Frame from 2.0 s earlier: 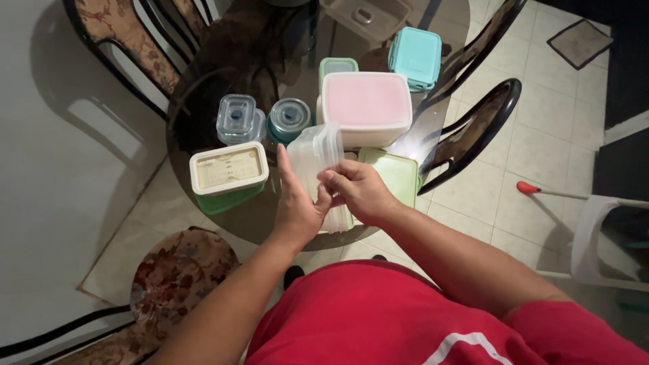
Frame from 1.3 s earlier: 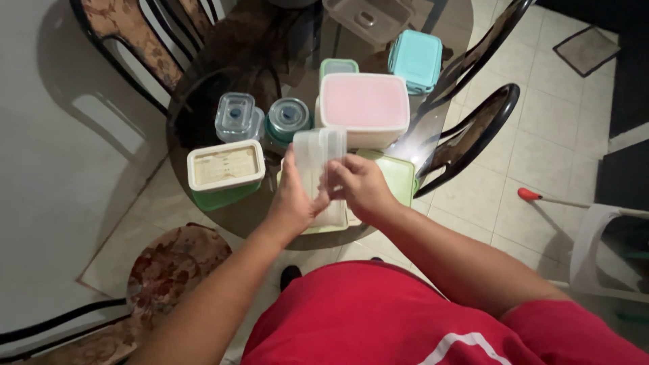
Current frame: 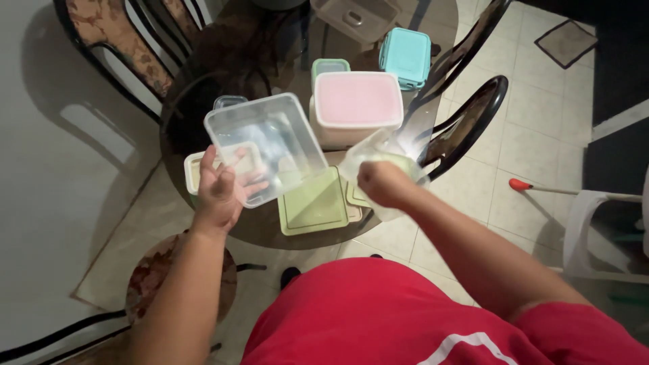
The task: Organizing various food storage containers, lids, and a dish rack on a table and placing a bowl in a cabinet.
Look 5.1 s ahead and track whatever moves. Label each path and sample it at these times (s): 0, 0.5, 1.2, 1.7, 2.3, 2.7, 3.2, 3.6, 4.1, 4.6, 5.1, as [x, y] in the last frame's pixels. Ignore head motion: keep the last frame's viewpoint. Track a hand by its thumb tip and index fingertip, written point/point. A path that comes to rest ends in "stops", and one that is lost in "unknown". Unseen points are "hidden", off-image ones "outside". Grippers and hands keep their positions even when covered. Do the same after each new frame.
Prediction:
clear square plastic container: [267, 148] [300, 140] [329, 167] [407, 151] [601, 93] [636, 8] outside outside outside outside outside
clear square plastic container: [383, 172] [362, 189] hidden hidden [393, 175] stops
blue cloth: hidden hidden outside outside outside outside outside outside outside outside [465, 20]
left hand: [223, 169]/[221, 142] [250, 160]/[255, 129] [311, 169]/[312, 178] [365, 167]/[367, 157] [571, 93]/[567, 97] [612, 10]/[597, 18] outside outside outside outside outside
right hand: [361, 180]/[364, 182] [361, 162]/[353, 173] [355, 178]/[359, 152] [459, 150]/[447, 137] outside outside outside outside outside outside outside

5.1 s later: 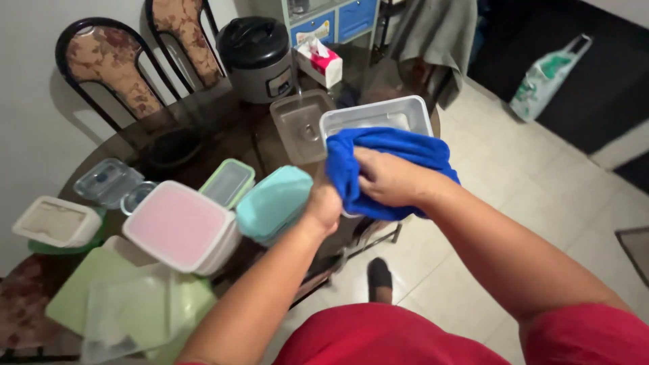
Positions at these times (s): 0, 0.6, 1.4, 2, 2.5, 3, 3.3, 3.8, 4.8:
clear square plastic container: [377, 137] [339, 197] [246, 312] outside [3, 354] [35, 263] [73, 227] [122, 198] [39, 227]
blue cloth: [390, 167] [350, 224] [323, 263] [212, 276] [152, 253] [194, 242] [201, 245] [225, 249] [165, 281]
cream-lidded rectangular container stack: [57, 223] [57, 223] [57, 223] [57, 223] [57, 223] [57, 223] [57, 223] [57, 223] [124, 183]
left hand: [342, 160]/[350, 153] [288, 222]/[286, 213] [199, 332]/[212, 326] outside outside outside [0, 250]/[18, 253] [70, 227]/[88, 238] [111, 180]/[136, 189]
right hand: [353, 180]/[335, 155] [297, 334]/[282, 303] [260, 354]/[265, 339] outside/[63, 354] outside [34, 226]/[13, 227] [62, 230]/[63, 219] [116, 201]/[114, 205] outside/[6, 248]

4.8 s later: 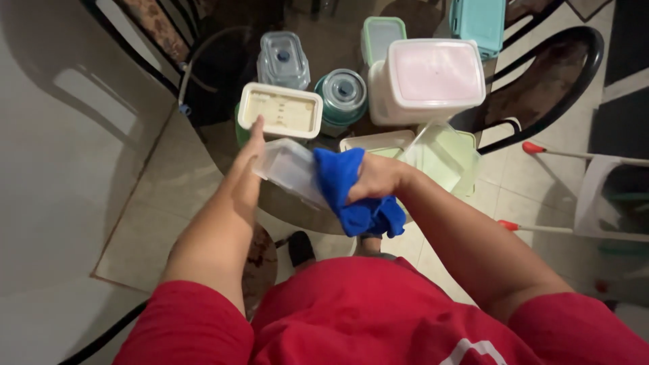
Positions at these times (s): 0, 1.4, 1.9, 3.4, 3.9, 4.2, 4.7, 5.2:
clear square plastic container: [296, 174] [314, 193] stops
clear square plastic container: [441, 160] [441, 160] [441, 160] [323, 148] [366, 111] [407, 125] [416, 136] [398, 138]
blue cloth: [355, 195] [356, 114] [350, 94] [364, 103] [387, 122] [431, 118] [412, 136] [397, 157]
left hand: [258, 116]/[273, 120] [370, 167]/[367, 159] [352, 68]/[351, 59] [291, 157]/[293, 163] [338, 119]/[336, 129] [377, 129]/[358, 134] [389, 137]/[366, 138] [359, 135]/[354, 146]
right hand: [347, 202]/[339, 190] [389, 67]/[383, 63] [415, 122]/[424, 124] [369, 117]/[373, 119] [371, 167]/[366, 141] [371, 140]/[369, 102] [378, 144]/[377, 95] [381, 200]/[363, 193]

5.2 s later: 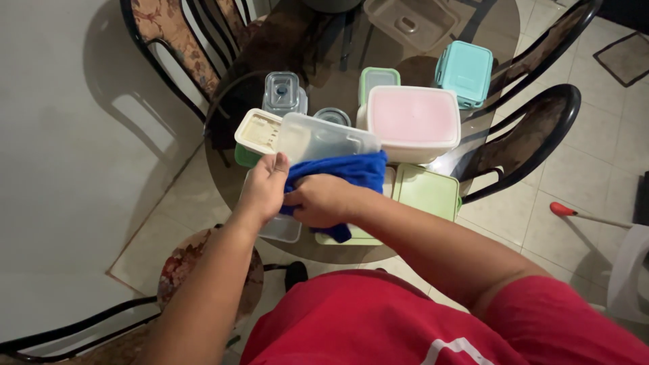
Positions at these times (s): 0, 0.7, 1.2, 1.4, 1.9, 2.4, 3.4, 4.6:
clear square plastic container: [327, 160] [328, 160] [293, 130] [277, 138] [316, 197] [334, 199] [340, 200] [344, 203]
blue cloth: [340, 180] [389, 160] [372, 152] [360, 107] [322, 121] stops
light green square lid: [427, 194] [427, 194] [427, 194] [427, 194] [427, 194] [412, 197] [335, 194] [341, 198]
left hand: [282, 152]/[287, 163] [293, 171]/[299, 171] [271, 162]/[279, 159] [259, 166]/[266, 170] [287, 212]/[289, 209] [305, 209]/[306, 210] [303, 195]/[303, 201] [311, 201]/[307, 200]
right hand: [300, 214]/[287, 206] [401, 138]/[374, 129] [352, 129]/[333, 133] [350, 87]/[343, 82] [367, 122]/[370, 123] [419, 206]/[450, 205] [374, 186]/[374, 188] [378, 194]/[379, 199]

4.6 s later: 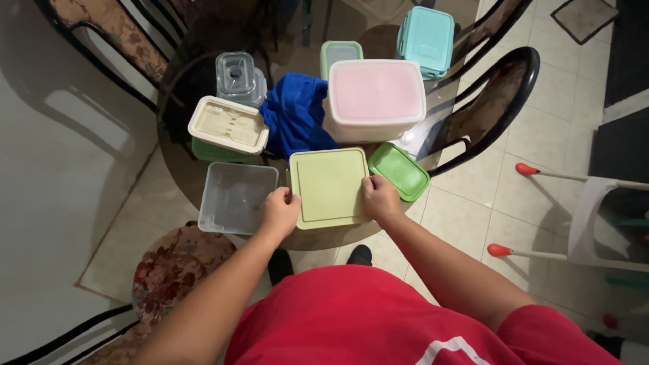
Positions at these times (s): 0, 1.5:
left hand: [297, 194]/[293, 194] [302, 184]/[284, 184]

